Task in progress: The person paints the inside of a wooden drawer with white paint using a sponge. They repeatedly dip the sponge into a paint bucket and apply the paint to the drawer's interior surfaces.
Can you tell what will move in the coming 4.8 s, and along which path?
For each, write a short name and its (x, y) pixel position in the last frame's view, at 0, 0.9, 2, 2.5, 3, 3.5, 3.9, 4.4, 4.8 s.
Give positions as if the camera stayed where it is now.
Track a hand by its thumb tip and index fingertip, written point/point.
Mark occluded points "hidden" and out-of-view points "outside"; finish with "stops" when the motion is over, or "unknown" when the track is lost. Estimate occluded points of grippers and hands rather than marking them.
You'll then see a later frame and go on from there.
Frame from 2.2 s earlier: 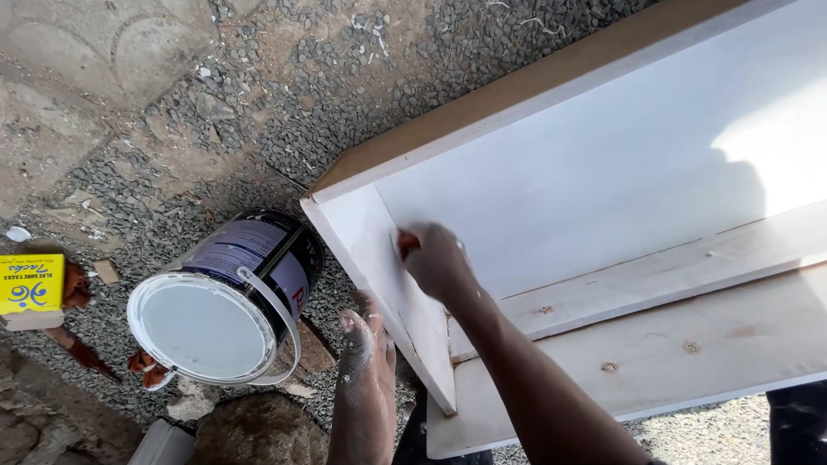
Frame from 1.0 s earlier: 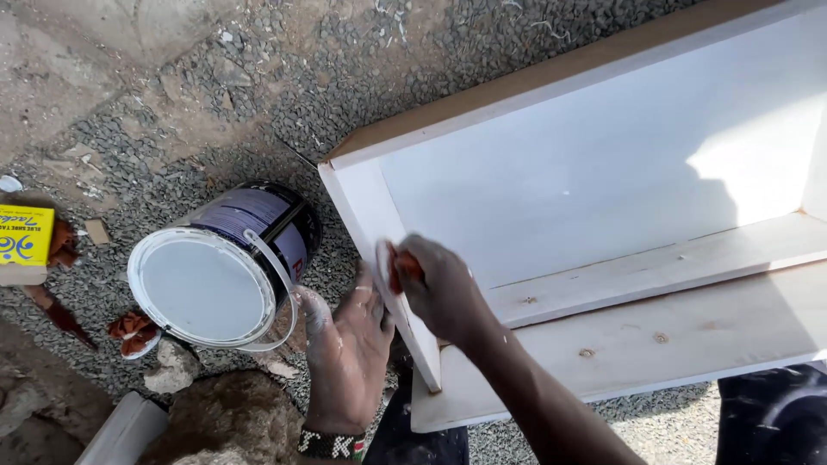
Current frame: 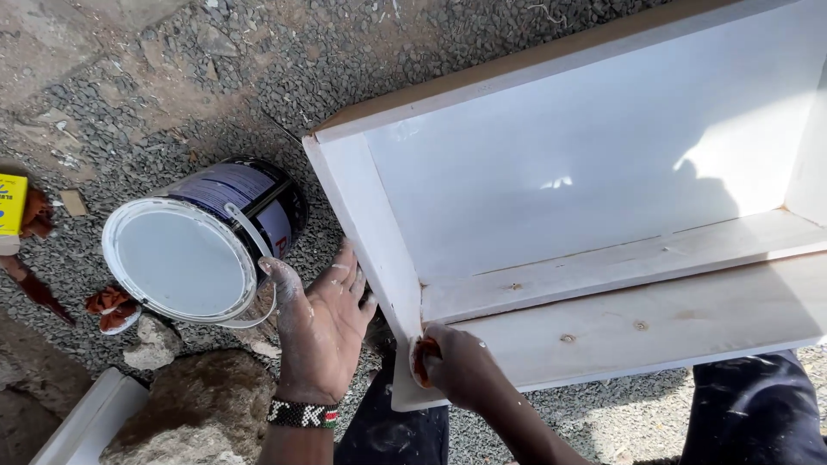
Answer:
orange paint-soaked sponge: (423, 360) (357, 234) (307, 131) (409, 368) (202, 250) (233, 209) (215, 246) (226, 256) (283, 309)
left hand: (264, 275)/(354, 236) (223, 439)/(278, 367) outside/(290, 426) outside/(272, 417) (251, 414)/(282, 361) (239, 393)/(257, 346) (230, 398)/(251, 354) (233, 408)/(243, 372) (261, 392)/(280, 357)
right hand: (430, 354)/(426, 371) (376, 254)/(355, 253) (321, 150)/(339, 125) (419, 376)/(409, 370) (195, 249)/(178, 235) (239, 211)/(234, 205) (215, 245)/(210, 242) (203, 247)/(222, 253) (251, 292)/(267, 288)

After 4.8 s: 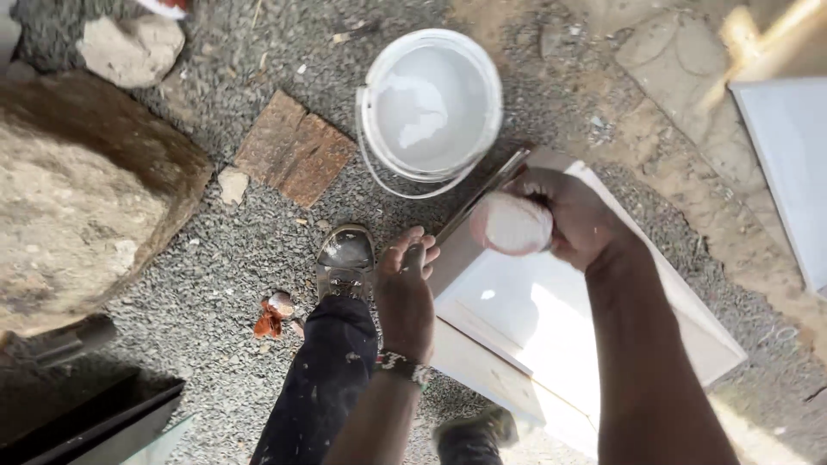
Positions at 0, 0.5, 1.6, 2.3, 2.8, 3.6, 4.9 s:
orange paint-soaked sponge: (512, 222) (504, 355) (416, 266) (471, 236) (447, 304) (506, 209) (390, 297)
left hand: (419, 247)/(423, 234) (489, 325)/(482, 303) (445, 282)/(436, 297) (420, 267)/(438, 300) (419, 264)/(428, 308) (470, 218)/(447, 227) (512, 215)/(478, 224)
right hand: (516, 196)/(504, 199) (516, 350)/(497, 334) (419, 273)/(414, 272) (465, 255)/(468, 258) (453, 296)/(447, 303) (504, 225)/(500, 212) (403, 293)/(396, 297)

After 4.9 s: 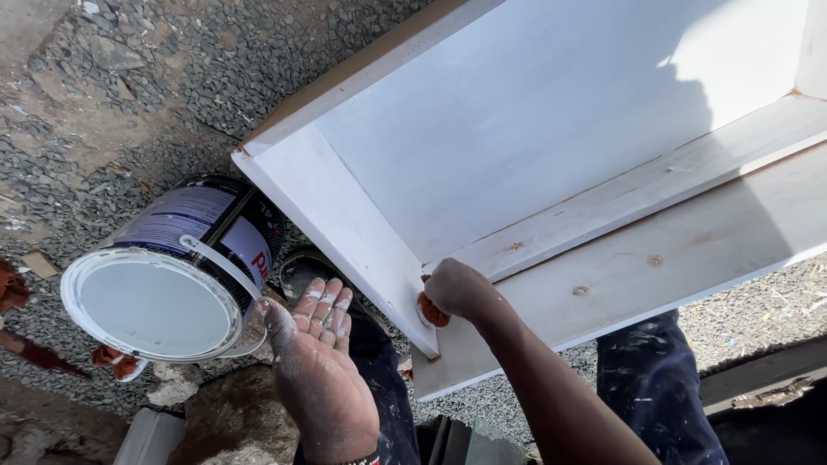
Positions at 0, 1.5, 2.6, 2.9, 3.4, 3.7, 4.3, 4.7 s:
orange paint-soaked sponge: (432, 307) (301, 173) (377, 389) (158, 338) (201, 230) (174, 280) (193, 305) (280, 424)
left hand: (261, 314)/(319, 279) (125, 351)/(222, 285) (120, 464)/(170, 392) (161, 432)/(196, 374) (178, 420)/(197, 375) (177, 422)/(189, 384) (155, 451)/(171, 408) (175, 414)/(191, 393)
right hand: (440, 288)/(438, 299) (313, 177)/(304, 189) (386, 382)/(368, 381) (159, 342)/(140, 318) (206, 233)/(209, 220) (169, 275)/(174, 279) (171, 288)/(180, 298) (267, 393)/(263, 392)

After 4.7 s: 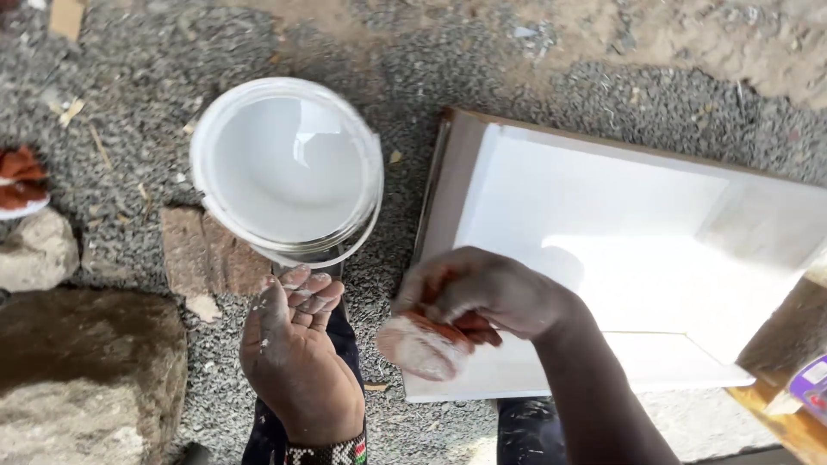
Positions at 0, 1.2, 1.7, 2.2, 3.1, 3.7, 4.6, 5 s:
orange paint-soaked sponge: (425, 342) (408, 353) (406, 246) (399, 232) (421, 264) (478, 202) (447, 327) (451, 315)
left hand: (270, 289)/(302, 276) (458, 240)/(463, 249) (444, 233)/(447, 244) (443, 213)/(445, 227) (453, 190)/(457, 206) (450, 190)/(455, 204) (461, 246)/(462, 250) (413, 270)/(426, 267)
right hand: (439, 309)/(405, 310) (416, 351)/(427, 357) (413, 239)/(422, 244) (417, 245)/(418, 234) (429, 262)/(430, 265) (479, 206)/(477, 211) (453, 318)/(450, 332) (447, 308)/(450, 325)

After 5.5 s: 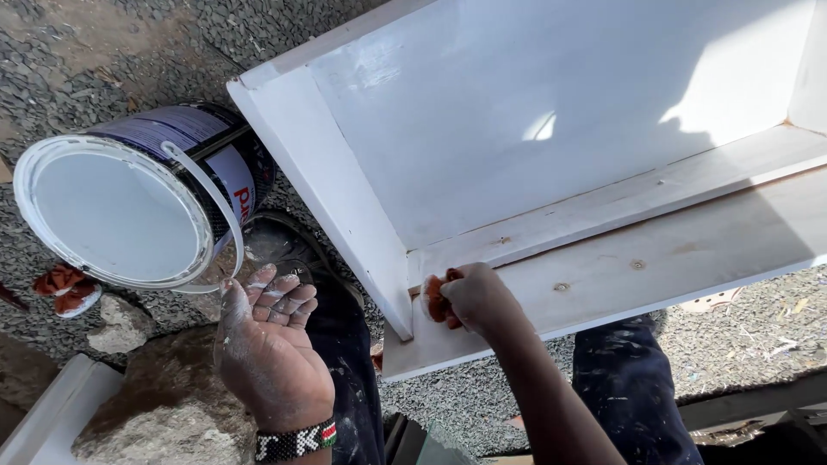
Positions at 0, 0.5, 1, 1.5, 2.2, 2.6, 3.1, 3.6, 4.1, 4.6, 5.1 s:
orange paint-soaked sponge: (439, 300) (396, 382) (412, 304) (369, 338) (364, 353) (152, 193) (189, 166) (162, 226) (139, 271) (434, 282) (427, 265)
left hand: (228, 288)/(271, 269) (201, 296)/(247, 272) (161, 330)/(208, 295) (143, 346)/(185, 310) (83, 366)/(120, 328) (93, 351)/(113, 325) (99, 355)/(116, 326) (83, 366)/(100, 337) (85, 372)/(106, 339) (193, 303)/(219, 361) (279, 279)/(312, 328)
right hand: (446, 292)/(444, 305) (405, 365)/(411, 374) (435, 302)/(426, 319) (376, 358)/(382, 366) (363, 333)/(384, 352) (167, 209)/(150, 176) (199, 175)/(194, 151) (157, 218)/(157, 217) (120, 249)/(135, 257) (430, 270)/(424, 277) (434, 267)/(435, 265)

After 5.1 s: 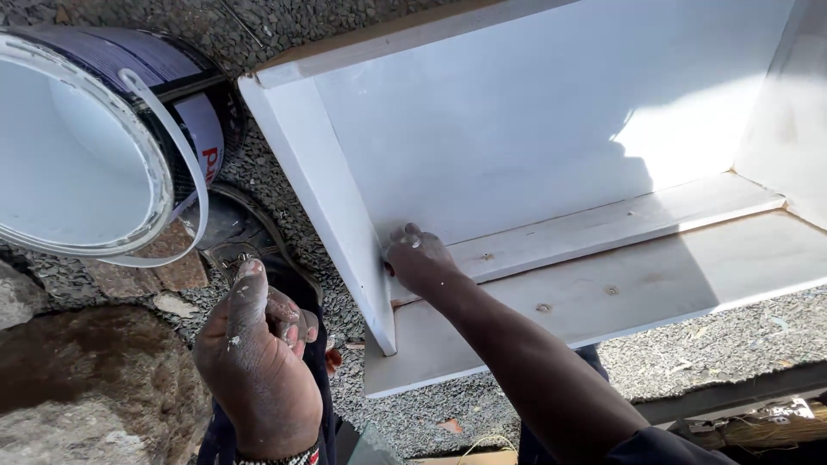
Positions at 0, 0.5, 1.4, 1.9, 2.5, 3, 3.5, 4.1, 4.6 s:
orange paint-soaked sponge: (389, 266) (408, 266) (524, 231) (393, 285) (395, 304) (434, 302) (398, 317) (503, 268) (639, 216)
left hand: (250, 270)/(287, 331) (233, 258)/(268, 320) (229, 261)/(262, 315) (230, 262)/(264, 314) (233, 264)/(263, 314) (193, 259)/(241, 304) (243, 253)/(276, 301) (347, 263)/(370, 313) (365, 267)/(390, 308)
right hand: (397, 270)/(397, 267) (425, 269)/(420, 272) (518, 227)/(527, 239) (406, 284)/(407, 292) (407, 312)/(398, 313) (437, 296)/(438, 281) (410, 310)/(407, 299) (504, 275)/(511, 261) (635, 221)/(631, 213)

